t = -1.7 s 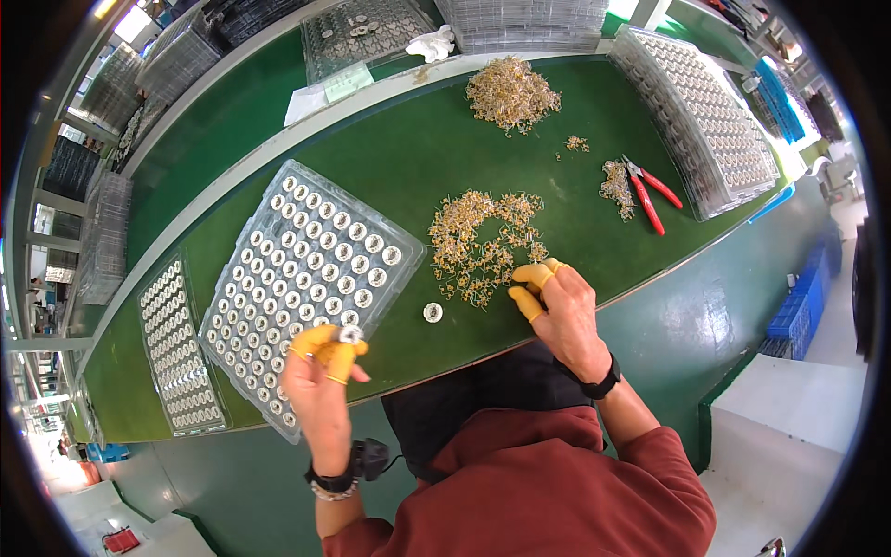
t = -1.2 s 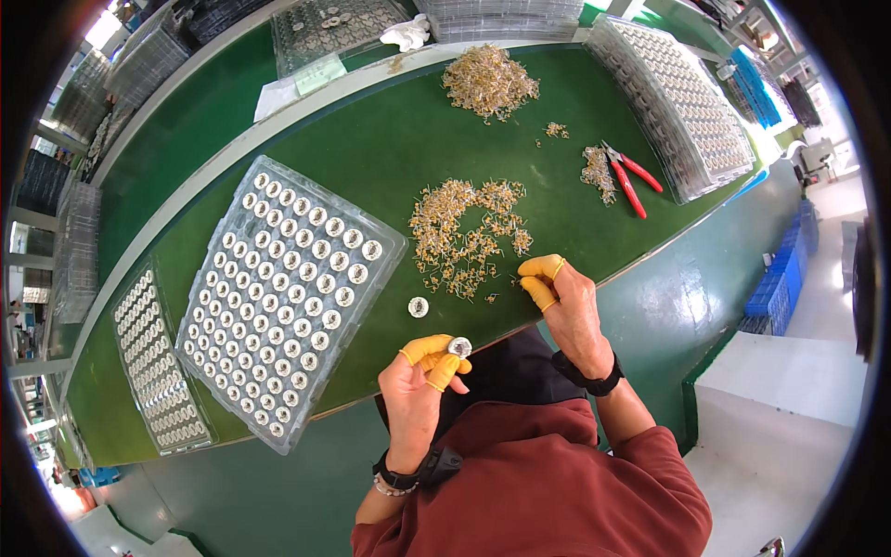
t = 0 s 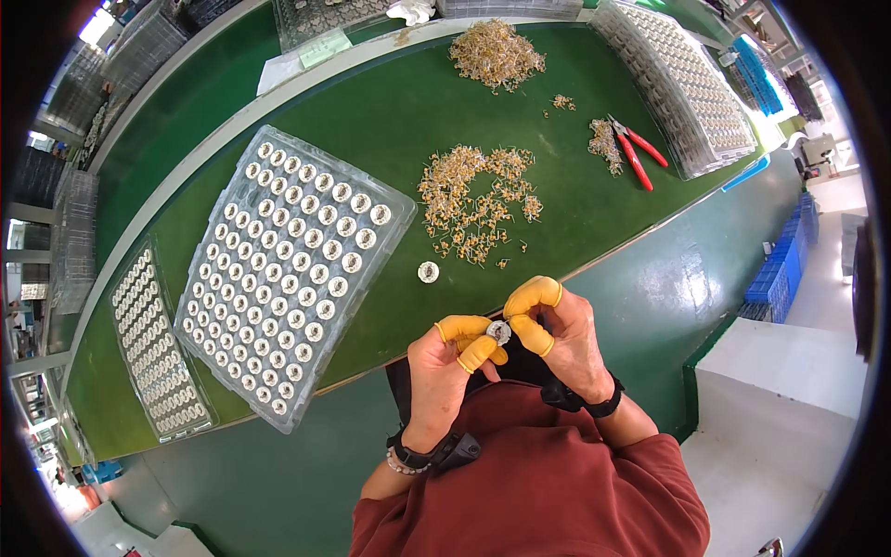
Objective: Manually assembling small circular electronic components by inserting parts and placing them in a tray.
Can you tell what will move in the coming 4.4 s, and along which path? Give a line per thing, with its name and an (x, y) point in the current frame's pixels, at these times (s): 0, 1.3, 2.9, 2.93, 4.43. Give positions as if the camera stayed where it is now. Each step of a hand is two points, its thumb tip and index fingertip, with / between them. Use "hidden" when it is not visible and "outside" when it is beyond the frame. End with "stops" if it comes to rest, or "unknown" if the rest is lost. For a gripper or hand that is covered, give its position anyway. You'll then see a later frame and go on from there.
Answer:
small round white component: (498, 331) (500, 322) (497, 326) (497, 327) (242, 196)
left hand: (489, 338)/(491, 324) (495, 335)/(490, 312) (495, 332)/(491, 316) (495, 333)/(491, 317) (234, 202)/(230, 199)
right hand: (516, 319)/(516, 313) (502, 324)/(514, 309) (509, 313)/(507, 301) (509, 314)/(507, 302) (515, 272)/(524, 264)

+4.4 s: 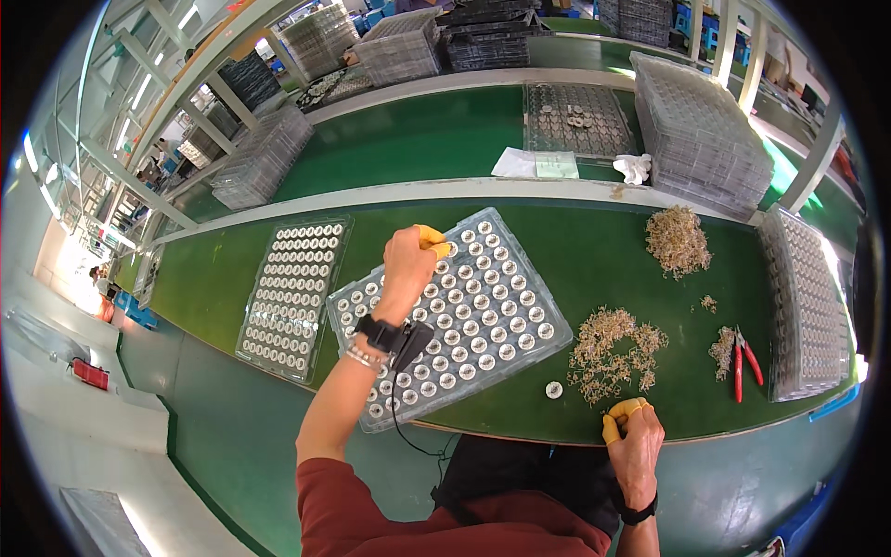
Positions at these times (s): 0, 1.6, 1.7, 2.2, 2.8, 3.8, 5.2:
small round white component: hidden (529, 393) (540, 405) (568, 443) (563, 443) (556, 436) (561, 449)
left hand: (442, 248)/(439, 244) (514, 386)/(520, 371) (532, 406)/(538, 391) (563, 445)/(567, 432) (558, 449)/(562, 435) (549, 434)/(560, 421) (556, 454)/(560, 441)
right hand: (608, 422)/(618, 419) (597, 426)/(603, 419) (593, 426)/(599, 419) (580, 438)/(588, 435) (567, 446)/(579, 439) (615, 424)/(613, 415) (571, 449)/(581, 443)

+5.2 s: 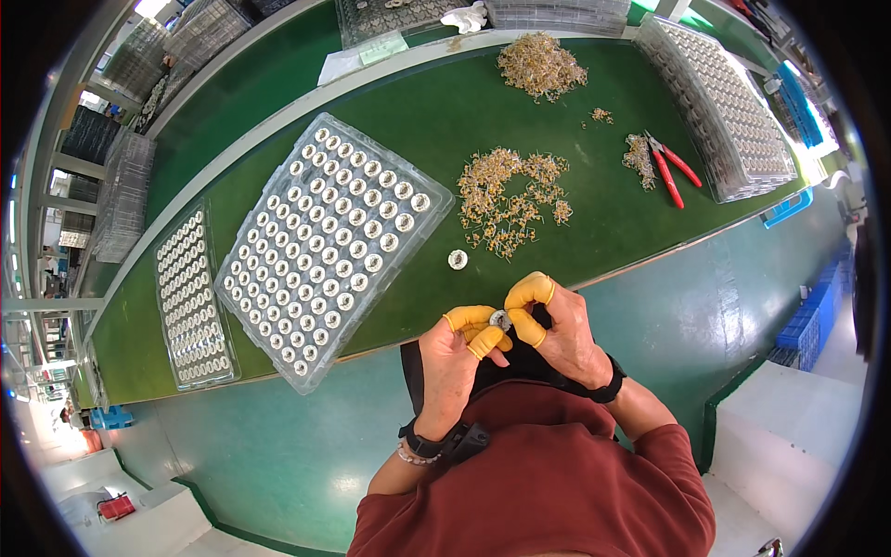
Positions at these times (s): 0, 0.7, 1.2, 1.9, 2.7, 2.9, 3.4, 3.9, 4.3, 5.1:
small round white component: (500, 320) (482, 300) (301, 176) hidden hidden hidden hidden hidden hidden hidden
small round white component: hidden hidden hidden (284, 195) (453, 298) (475, 308) (498, 315) (504, 316) (509, 317) (519, 311)
left hand: (497, 327)/(494, 312) (477, 304)/(473, 292) (297, 173)/(293, 170) (284, 195)/(274, 191) (444, 300)/(443, 285) (468, 312)/(469, 295) (490, 319)/(492, 302) unknown
right hand: (510, 316)/(517, 305) (518, 300)/(522, 276) (539, 273)/(541, 260) (536, 274)/(538, 259) (535, 244)/(546, 236) (551, 256)/(560, 248) (556, 257)/(561, 241) (566, 266)/(565, 252) (552, 264)/(555, 253) (561, 259)/(553, 240)

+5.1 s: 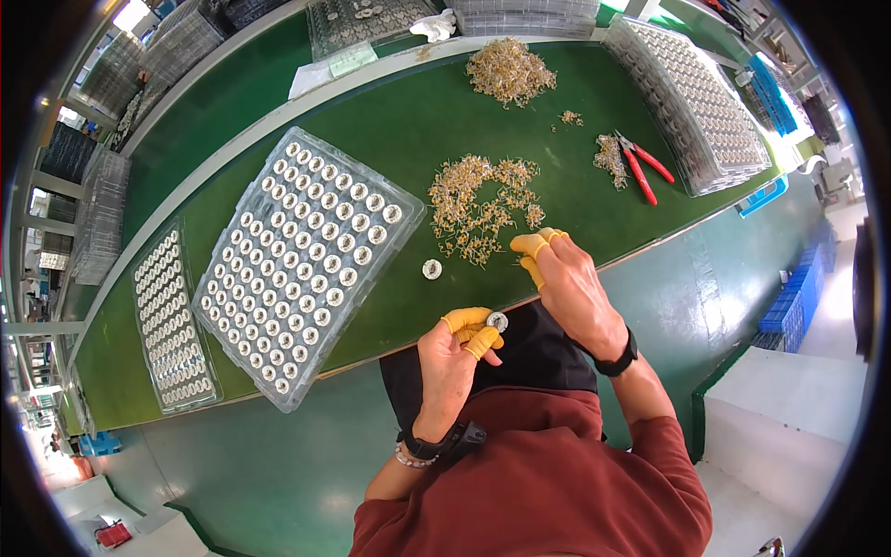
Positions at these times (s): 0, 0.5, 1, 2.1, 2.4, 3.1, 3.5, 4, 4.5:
small round white component: (497, 322) (496, 325) (498, 324) (500, 329) (496, 330) (499, 333) (471, 321) (488, 318) (496, 331)
left hand: (493, 329)/(492, 313) (492, 333)/(489, 316) (499, 325)/(496, 310) (495, 336)/(493, 319) (494, 338)/(491, 321) (498, 342)/(494, 326) (462, 327)/(467, 308) (483, 322)/(485, 306) (490, 332)/(489, 315)
right hand: (536, 268)/(527, 249) (538, 267)/(537, 250) (529, 259)/(526, 242) (513, 316)/(511, 306) (507, 327)/(509, 320) (505, 334)/(513, 319) (528, 292)/(531, 277) (538, 263)/(542, 255) (539, 265)/(538, 257)

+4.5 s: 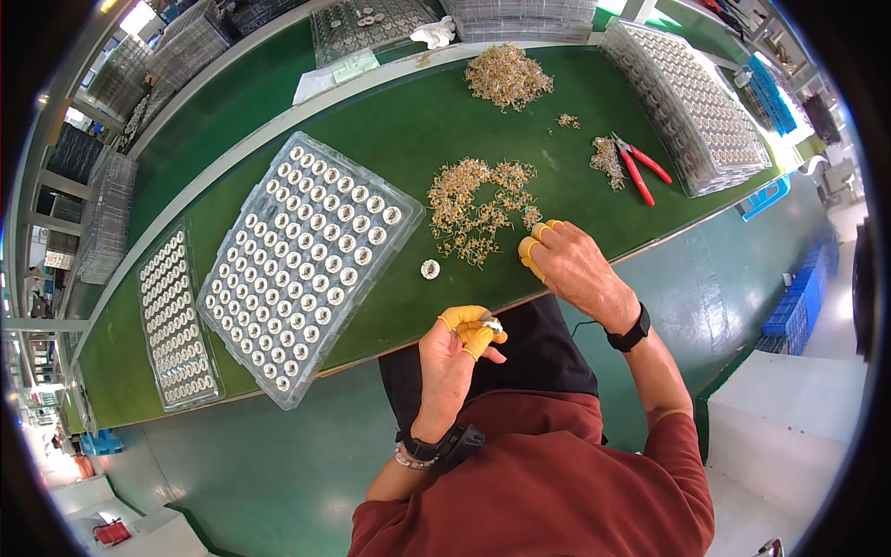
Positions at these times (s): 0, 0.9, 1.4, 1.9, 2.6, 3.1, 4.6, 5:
small round white component: (493, 326) (485, 333) (471, 329) (264, 218) (263, 202) hidden hidden hidden
small round white component: hidden hidden hidden hidden hidden (279, 214) (470, 325) (484, 328)
left hand: (487, 328)/(486, 311) (485, 341)/(482, 327) (474, 340)/(463, 323) (261, 217)/(257, 211) (265, 207)/(261, 197) (282, 217)/(275, 211) (464, 332)/(465, 317) (480, 335)/(480, 318)
right hand: (536, 262)/(535, 254) (499, 331)/(502, 322) (480, 333)/(484, 312) (521, 280)/(523, 263) (525, 281)/(526, 266) (523, 281)/(524, 268) (541, 279)/(544, 266) (535, 283)/(538, 276)

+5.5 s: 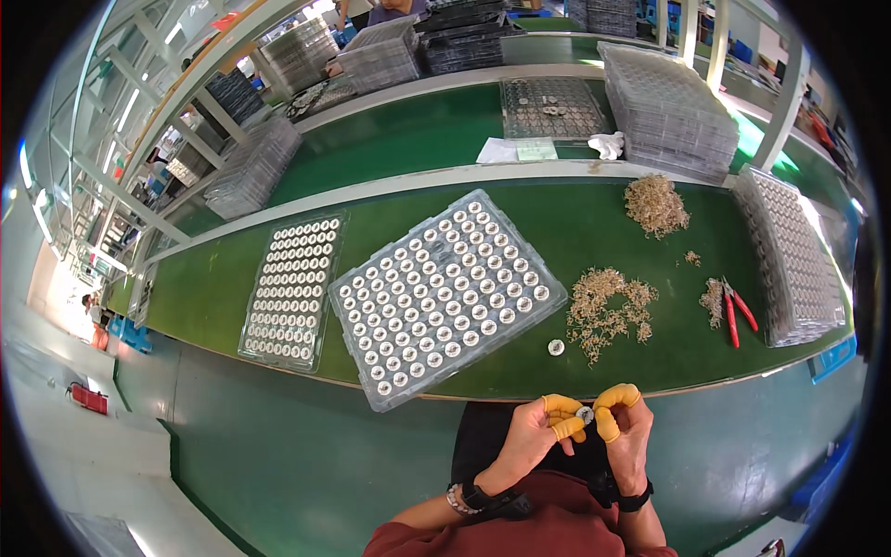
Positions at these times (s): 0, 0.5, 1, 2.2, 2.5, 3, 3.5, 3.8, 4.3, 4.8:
small round white component: (585, 415) (575, 413) (575, 420) (552, 394) (563, 396) (575, 399) (567, 403) (568, 409) (574, 418) (570, 417)
left hand: (578, 420)/(582, 408) (570, 417)/(573, 408) (570, 422)/(573, 413) (543, 395)/(552, 382) (557, 397)/(565, 386) (570, 397)/(578, 385) (561, 401)/(567, 391) (561, 409)/(566, 398) (569, 419)/(571, 412) (568, 424)/(569, 413)
right hand: (597, 410)/(602, 404) (589, 409)/(594, 403) (585, 415)/(593, 410) (591, 365)/(599, 357) (611, 369)/(619, 366) (627, 369)/(631, 366) (621, 374)/(629, 366) (618, 376)/(624, 369) (582, 414)/(588, 408) (578, 420)/(582, 413)

